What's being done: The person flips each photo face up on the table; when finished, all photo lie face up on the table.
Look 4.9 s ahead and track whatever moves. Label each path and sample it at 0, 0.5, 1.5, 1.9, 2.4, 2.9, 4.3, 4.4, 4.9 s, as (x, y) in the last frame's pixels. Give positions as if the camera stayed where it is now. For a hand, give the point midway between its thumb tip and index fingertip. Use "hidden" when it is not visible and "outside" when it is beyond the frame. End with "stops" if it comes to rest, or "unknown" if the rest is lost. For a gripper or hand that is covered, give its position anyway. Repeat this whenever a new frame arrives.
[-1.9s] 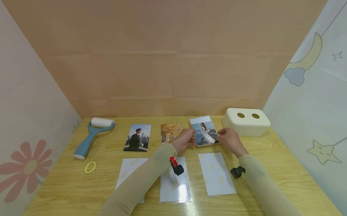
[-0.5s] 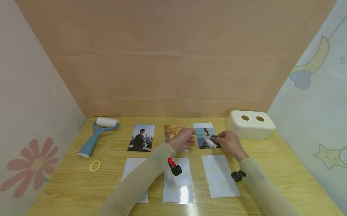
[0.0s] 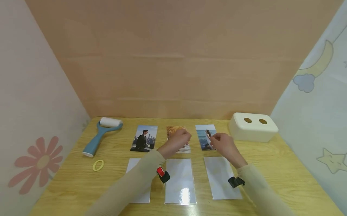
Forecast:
left hand: (194, 137) (168, 145) (132, 161) (128, 167) (126, 170) (125, 170) (121, 168) (124, 168) (135, 165)
right hand: (213, 141) (200, 147) (178, 160) (167, 169) (160, 175) stops

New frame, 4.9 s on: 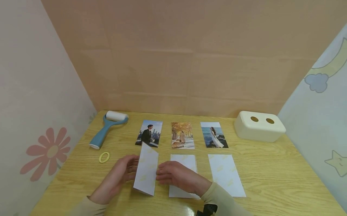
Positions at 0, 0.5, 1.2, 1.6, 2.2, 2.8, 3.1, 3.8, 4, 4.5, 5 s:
photo of man in denim jacket with vinyl record: (146, 169) (152, 169) (158, 166) (156, 164) (152, 162) (149, 165) (146, 167) (142, 170) (141, 171) (140, 173) (139, 173)
left hand: (140, 159) (147, 160) (149, 165) (149, 167) (138, 163) (136, 161) (134, 162) (130, 164) (131, 165) (128, 164) (133, 164)
right hand: (161, 172) (160, 166) (161, 161) (162, 158) (165, 159) (165, 164) (163, 165) (160, 168) stops

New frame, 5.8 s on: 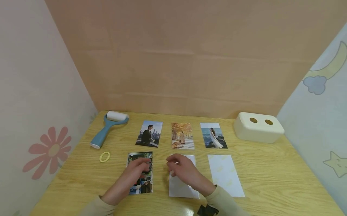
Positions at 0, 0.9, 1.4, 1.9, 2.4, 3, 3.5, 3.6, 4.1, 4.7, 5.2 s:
photo of man with umbrella by red phone booth: (183, 176) (183, 176) (183, 176) (183, 176) (183, 176) (183, 176) (183, 175) (184, 174) (185, 174) (189, 173) (192, 173)
left hand: (150, 164) (163, 168) (168, 168) (168, 169) (167, 168) (167, 168) (167, 166) (167, 166) (173, 167) (184, 171) (187, 166)
right hand: (169, 164) (189, 163) (198, 167) (202, 172) (202, 173) (202, 172) (202, 173) (202, 173) (202, 173) (201, 172) (199, 167)

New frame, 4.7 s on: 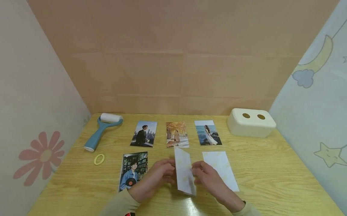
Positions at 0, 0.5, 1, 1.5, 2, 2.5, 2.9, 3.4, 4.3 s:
photo of man with umbrella by red phone booth: (184, 171) (187, 170) (189, 171) (189, 172) (191, 166) (188, 163) (185, 163) (181, 165) (179, 170)
left hand: (179, 169) (182, 164) (186, 165) (186, 167) (183, 165) (175, 162) (171, 161) (167, 163) (168, 167)
right hand: (196, 169) (193, 165) (191, 164) (194, 163) (198, 159) (202, 157) (201, 158) (197, 162) (195, 168)

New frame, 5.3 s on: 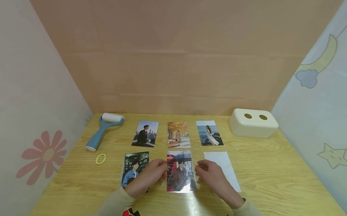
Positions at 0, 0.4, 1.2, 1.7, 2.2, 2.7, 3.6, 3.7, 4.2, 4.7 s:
left hand: (170, 167) (177, 166) (202, 174) (212, 169) (215, 171) (215, 172) (214, 173) (214, 173) (214, 173) (212, 176)
right hand: (200, 167) (204, 163) (225, 160) (234, 160) (240, 165) stops

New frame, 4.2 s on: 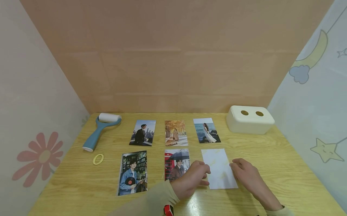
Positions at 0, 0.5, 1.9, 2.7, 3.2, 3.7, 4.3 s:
photo of woman in white sweater by window: (219, 169) (220, 168) (224, 165) (226, 160) (227, 157) (223, 163) (219, 167)
left hand: (211, 171) (209, 173) (225, 166) (226, 165) (217, 164) (212, 171) (210, 172)
right hand: (236, 164) (236, 163) (228, 163) (233, 159) (240, 155) (240, 161) (236, 169)

